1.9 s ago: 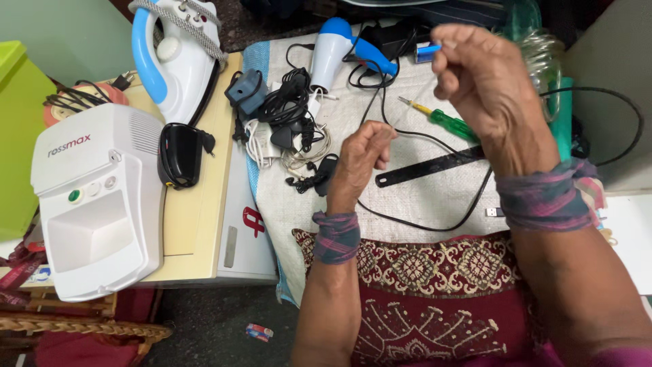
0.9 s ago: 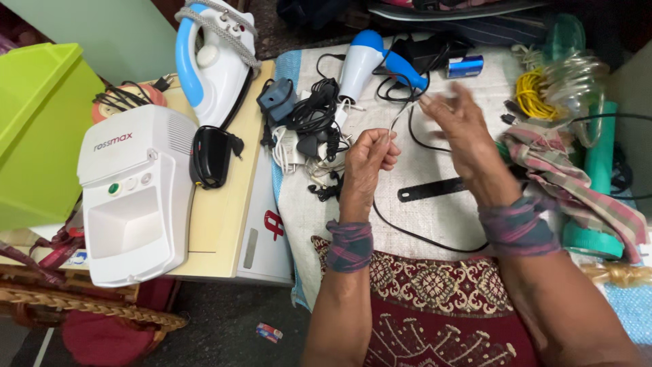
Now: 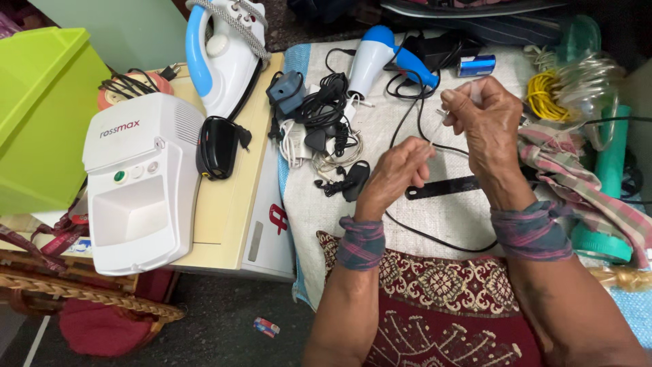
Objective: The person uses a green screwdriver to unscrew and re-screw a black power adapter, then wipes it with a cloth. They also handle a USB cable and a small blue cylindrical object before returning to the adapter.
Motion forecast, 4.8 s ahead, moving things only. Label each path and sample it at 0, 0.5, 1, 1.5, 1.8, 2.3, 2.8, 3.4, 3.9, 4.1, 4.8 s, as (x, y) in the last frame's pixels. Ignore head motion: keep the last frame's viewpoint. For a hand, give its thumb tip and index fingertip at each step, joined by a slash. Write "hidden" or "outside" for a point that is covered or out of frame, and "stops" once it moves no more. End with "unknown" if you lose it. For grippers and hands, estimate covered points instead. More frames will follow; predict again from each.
short white cable: (436, 133) (448, 140) (387, 121) (331, 104) stops
blue cylindrical battery: (476, 65) (476, 65) (476, 65) (476, 65) (476, 65) (476, 65) (466, 80) (429, 129) (424, 136) (426, 131) (438, 131)
left hand: (427, 146)/(432, 156) (432, 166)/(442, 171) (393, 138)/(394, 136) (330, 129)/(320, 123) (339, 132)/(325, 128) (353, 119)/(345, 118) (393, 131)/(385, 123) (420, 143)/(398, 103) (403, 135)/(408, 120) (411, 138)/(401, 111) (427, 147)/(414, 110)
right hand: (446, 93)/(453, 97) (470, 90)/(463, 92) (511, 79)/(500, 79) (544, 84)/(541, 82) (566, 88)/(560, 82) (471, 100)/(485, 79) (471, 83)/(475, 68) (440, 154)/(442, 111) (435, 162)/(440, 134) (446, 145)/(441, 130) (426, 156)/(451, 128)

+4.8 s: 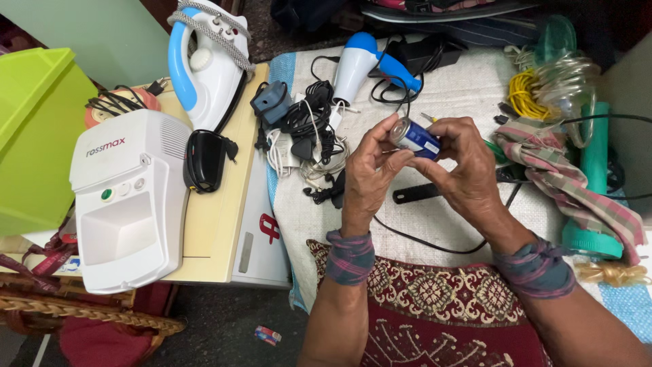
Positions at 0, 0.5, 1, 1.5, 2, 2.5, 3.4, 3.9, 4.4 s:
blue cylindrical battery: (416, 139) (414, 140) (413, 144) (350, 116) stops
black wall charger with cable: hidden hidden hidden hidden (389, 48) (389, 48) (389, 48) (389, 48) (486, 104)
black power brick with wrapped cord: (423, 56) (423, 56) (423, 56) (423, 56) (423, 56) (412, 53) (430, 84) (460, 104) (460, 104)
left hand: (410, 153)/(395, 117) (419, 156)/(411, 122) (405, 162)/(410, 168) (428, 193)/(427, 188) (431, 195)/(430, 181) (430, 190)/(428, 171) (423, 184)/(420, 164) (422, 182)/(417, 164) (421, 157)/(383, 113)
right hand: (410, 162)/(432, 133) (415, 161)/(423, 126) (418, 138)/(424, 120) (362, 122)/(354, 96) (441, 66)/(442, 43) (439, 77)/(436, 38) (454, 106)/(460, 101) (389, 92)/(404, 78) outside

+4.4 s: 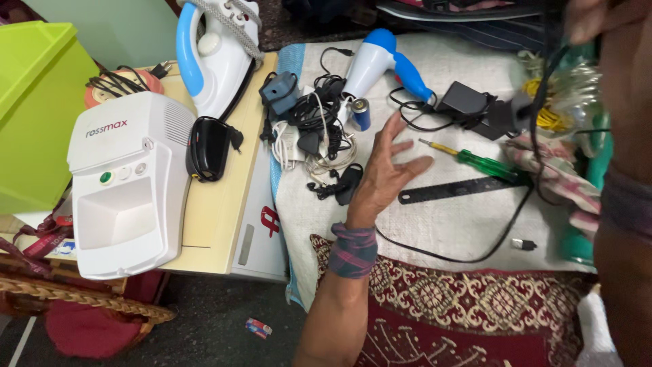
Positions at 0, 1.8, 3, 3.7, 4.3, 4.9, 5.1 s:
black wall charger with cable: (512, 112) (403, 176) hidden (459, 167) (458, 156) (418, 142) (443, 146)
pink and beige checked cloth: (555, 173) (633, 166) (454, 175) (560, 144) (459, 211) (465, 203) (447, 203)
left hand: (436, 162)/(399, 114) (386, 141)/(413, 138) (434, 137)/(461, 123) (437, 132)/(477, 122) (431, 132)/(457, 121) (388, 123)/(431, 108) (410, 125)/(454, 109)
right hand: outside (550, 49)/(555, 24) (468, 139)/(459, 112) (615, 110)/(619, 105) (463, 178)/(475, 145) (485, 178)/(487, 164) (451, 194)/(453, 166)

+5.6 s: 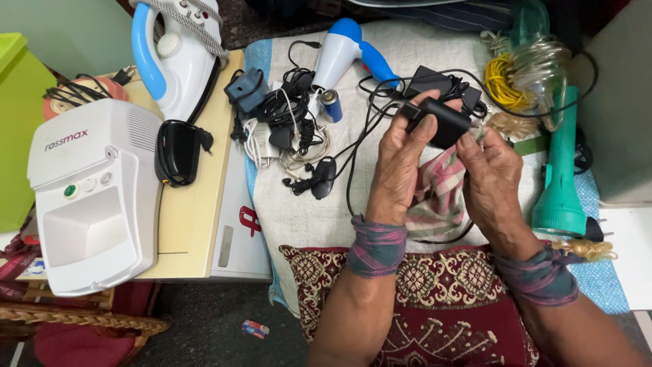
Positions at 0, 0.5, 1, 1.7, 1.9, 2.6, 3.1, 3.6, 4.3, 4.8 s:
black wall charger with cable: (442, 122) (428, 119) (431, 114) (452, 128) (455, 135) (370, 130) (396, 122) (368, 107) (387, 121) (404, 162)
pink and beige checked cloth: (440, 194) (461, 131) (449, 135) (455, 177) (470, 182) (569, 152) (532, 174) stops
left hand: (432, 118)/(436, 94) (410, 113)/(427, 95) (409, 113)/(440, 99) (447, 126)/(438, 102) (483, 153)/(475, 123) (355, 109)/(369, 85) (391, 133)/(382, 87) (368, 111)/(349, 93) (395, 123)/(374, 100) (395, 167)/(397, 129)
right hand: (466, 140)/(458, 129) (433, 160)/(457, 113) (445, 148)/(463, 107) (467, 141)/(463, 118) (480, 139)/(468, 120) (559, 123)/(567, 111) (398, 139)/(379, 132) (394, 181)/(394, 170) (413, 198)/(414, 178) (439, 120)/(442, 110)

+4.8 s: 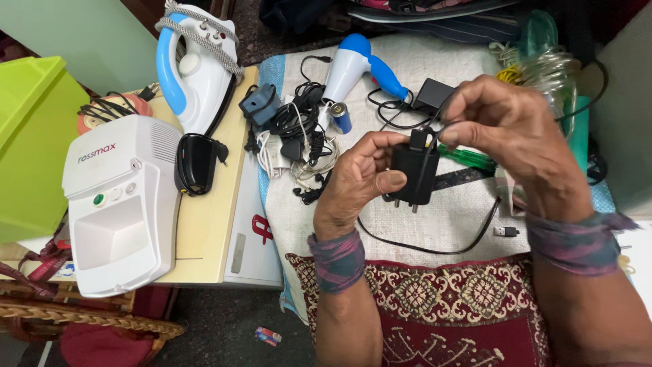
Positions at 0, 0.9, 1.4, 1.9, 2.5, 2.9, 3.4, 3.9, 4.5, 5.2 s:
black wall charger with cable: (413, 171) (344, 115) (243, 139) (223, 151) (330, 116) (345, 111) (405, 143) (407, 147) (366, 118) (391, 129)
left hand: (403, 177)/(406, 140) (338, 126)/(319, 110) (244, 154)/(232, 133) (236, 161)/(219, 150) (328, 129)/(305, 115) (348, 123)/(325, 108) (400, 148)/(396, 113) (392, 153)/(392, 119) (355, 127)/(334, 99) (385, 130)/(376, 97)
right hand: (447, 132)/(450, 122) (379, 193)/(375, 170) (386, 137)/(380, 131) (273, 122)/(250, 118) (414, 155)/(408, 114) (386, 192)/(387, 177) (419, 123)/(426, 114) (425, 104)/(425, 102) (397, 168)/(391, 144) (410, 125)/(399, 112)

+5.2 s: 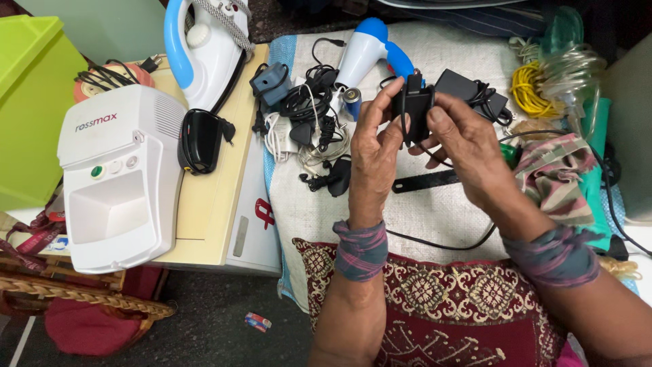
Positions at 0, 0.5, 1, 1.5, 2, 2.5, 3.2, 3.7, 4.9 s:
black wall charger with cable: (413, 115) (421, 117) (414, 123) (402, 122) (376, 119) (381, 117) (424, 139) (420, 136) (384, 119)
left hand: (408, 116)/(401, 80) (427, 124)/(415, 86) (426, 129)/(406, 90) (407, 123)/(391, 91) (358, 112)/(358, 94) (369, 109)/(366, 85) (423, 139)/(426, 90) (411, 125)/(416, 96) (366, 108)/(360, 84)
right hand: (436, 112)/(421, 99) (433, 116)/(420, 108) (429, 125)/(417, 119) (417, 133)/(412, 118) (414, 167)/(410, 173) (434, 175)/(439, 170) (443, 116)/(451, 105) (441, 107)/(440, 108) (475, 126)/(486, 111)

